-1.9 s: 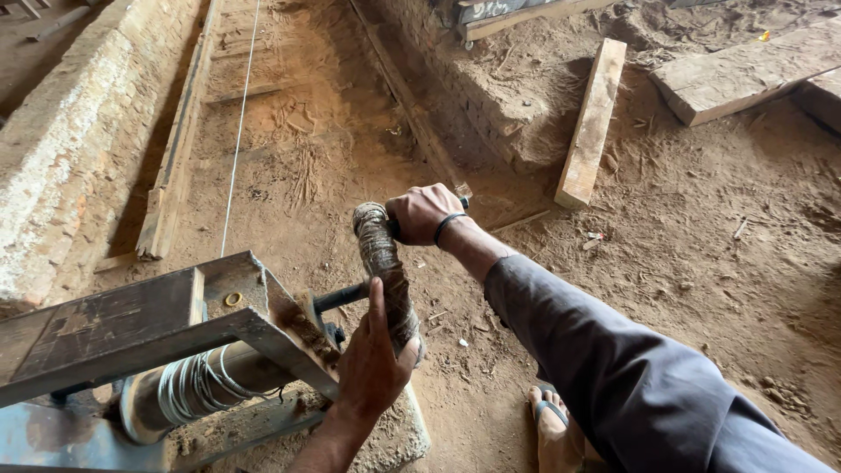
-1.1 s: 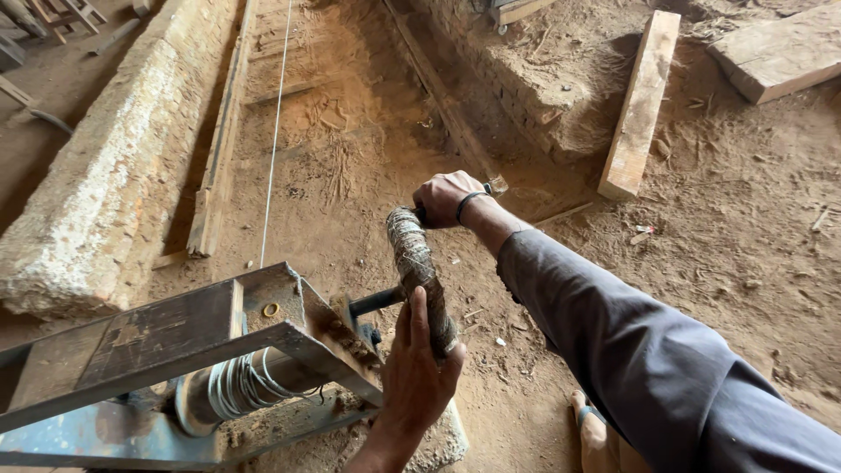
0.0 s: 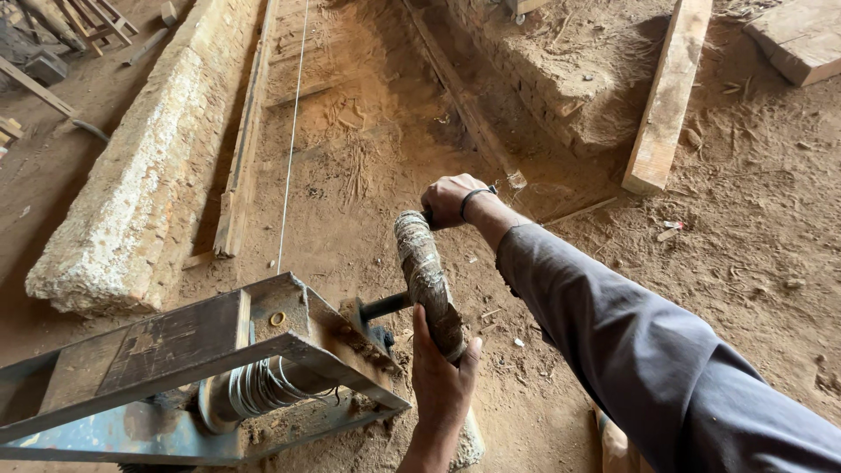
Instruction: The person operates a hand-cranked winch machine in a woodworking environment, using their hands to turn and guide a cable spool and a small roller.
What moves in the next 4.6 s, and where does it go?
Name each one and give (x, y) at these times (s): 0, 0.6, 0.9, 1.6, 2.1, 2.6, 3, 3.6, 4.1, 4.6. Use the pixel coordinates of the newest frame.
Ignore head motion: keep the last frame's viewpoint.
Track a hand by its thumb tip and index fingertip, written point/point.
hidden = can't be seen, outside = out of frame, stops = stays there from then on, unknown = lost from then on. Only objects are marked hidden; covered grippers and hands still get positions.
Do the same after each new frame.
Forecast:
left hand: (475, 337)/(415, 309) (479, 336)/(420, 308) (484, 317)/(423, 287) (448, 265)/(402, 221) (432, 241)/(396, 204) (421, 235)/(398, 214) (424, 224)/(401, 211) (442, 278)/(406, 248) (449, 286)/(411, 253) (448, 285)/(412, 252)
right hand: (426, 222)/(435, 214) (430, 223)/(436, 218) (432, 227)/(440, 218) (441, 249)/(451, 243) (445, 263)/(453, 264) (451, 279)/(456, 280) (452, 288)/(461, 292) (456, 295)/(467, 298) (457, 298)/(470, 300) (465, 311)/(473, 307)

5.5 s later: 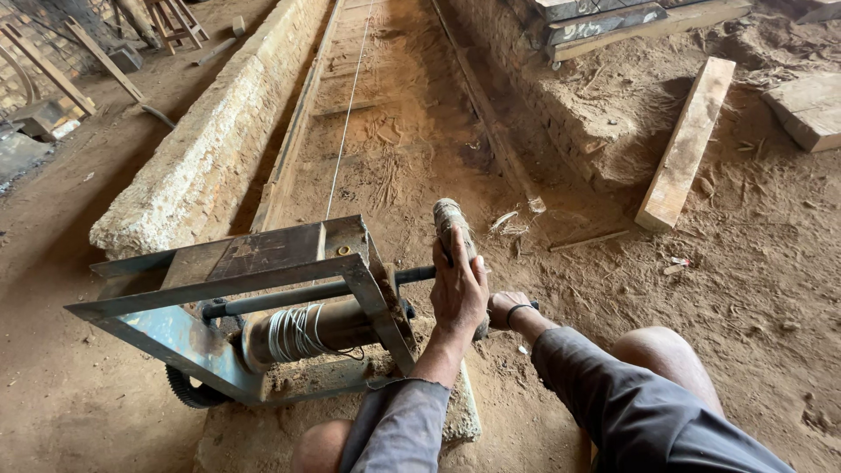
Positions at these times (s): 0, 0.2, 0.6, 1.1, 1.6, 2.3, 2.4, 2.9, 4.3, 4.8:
left hand: (477, 256)/(453, 225) (478, 256)/(453, 225) (490, 251)/(450, 220) (471, 248)/(443, 208) (465, 237)/(444, 199) (463, 229)/(446, 209) (463, 226)/(446, 209) (458, 217)/(446, 215) (454, 198)/(447, 205) (450, 284)/(433, 283)
right hand: (488, 317)/(494, 315) (489, 321)/(495, 317) (496, 325)/(497, 323) (498, 330)/(502, 329) (502, 331)/(504, 331) (504, 325)/(503, 331) (504, 325)/(503, 329) (504, 312)/(502, 319) (473, 272)/(483, 269) (463, 239)/(473, 240)

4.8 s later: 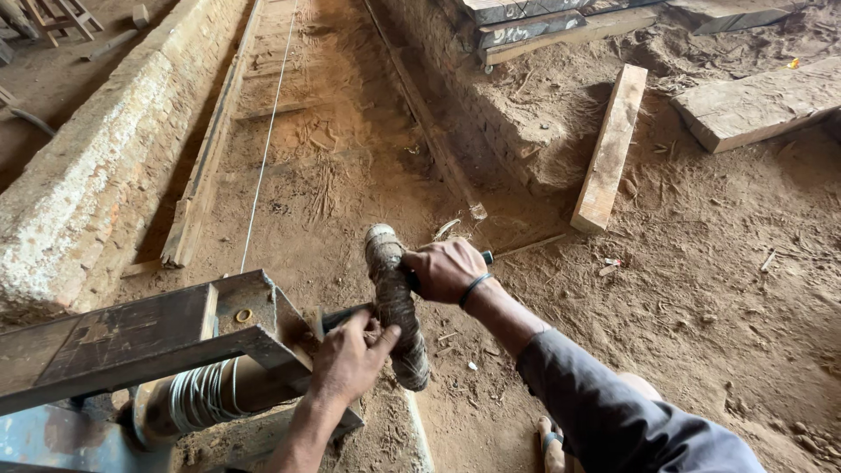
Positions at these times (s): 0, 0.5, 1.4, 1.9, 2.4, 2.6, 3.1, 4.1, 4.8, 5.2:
left hand: (392, 323)/(374, 319) (420, 348)/(394, 342) (431, 361)/(397, 333) (432, 353)/(385, 319) (438, 368)/(377, 321) (428, 351)/(376, 313) (438, 333)/(383, 302) (421, 293)/(376, 251) (405, 271)/(364, 227) (397, 259)/(363, 226)
right hand: (404, 267)/(415, 268) (405, 248)/(415, 246) (405, 239)/(408, 232) (402, 236)/(408, 232) (401, 236)/(406, 229) (403, 234)/(407, 229) (402, 240)/(407, 235) (406, 261)/(415, 254) (412, 277)/(415, 279) (415, 292)/(421, 295)

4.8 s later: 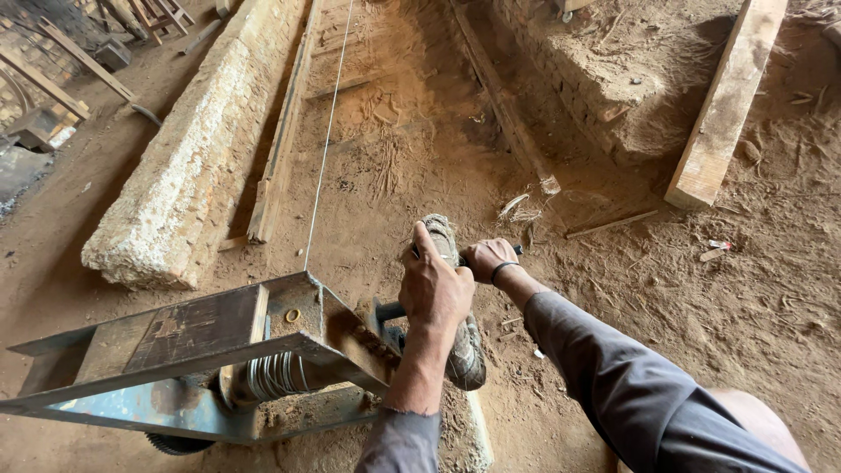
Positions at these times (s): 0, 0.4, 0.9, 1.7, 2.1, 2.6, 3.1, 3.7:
left hand: (451, 267)/(407, 221) (445, 252)/(410, 217) (448, 255)/(403, 233) (456, 299)/(412, 272) (459, 304)/(414, 276) (455, 304)/(413, 274) (466, 304)/(430, 272) (464, 286)/(426, 245)
right hand: (467, 265)/(469, 266) (469, 280)/(476, 283) (471, 288)/(477, 288) (468, 301)/(479, 300) (476, 314)/(487, 310) (485, 339)/(495, 325) (492, 345)/(503, 336) (497, 358)/(506, 356)

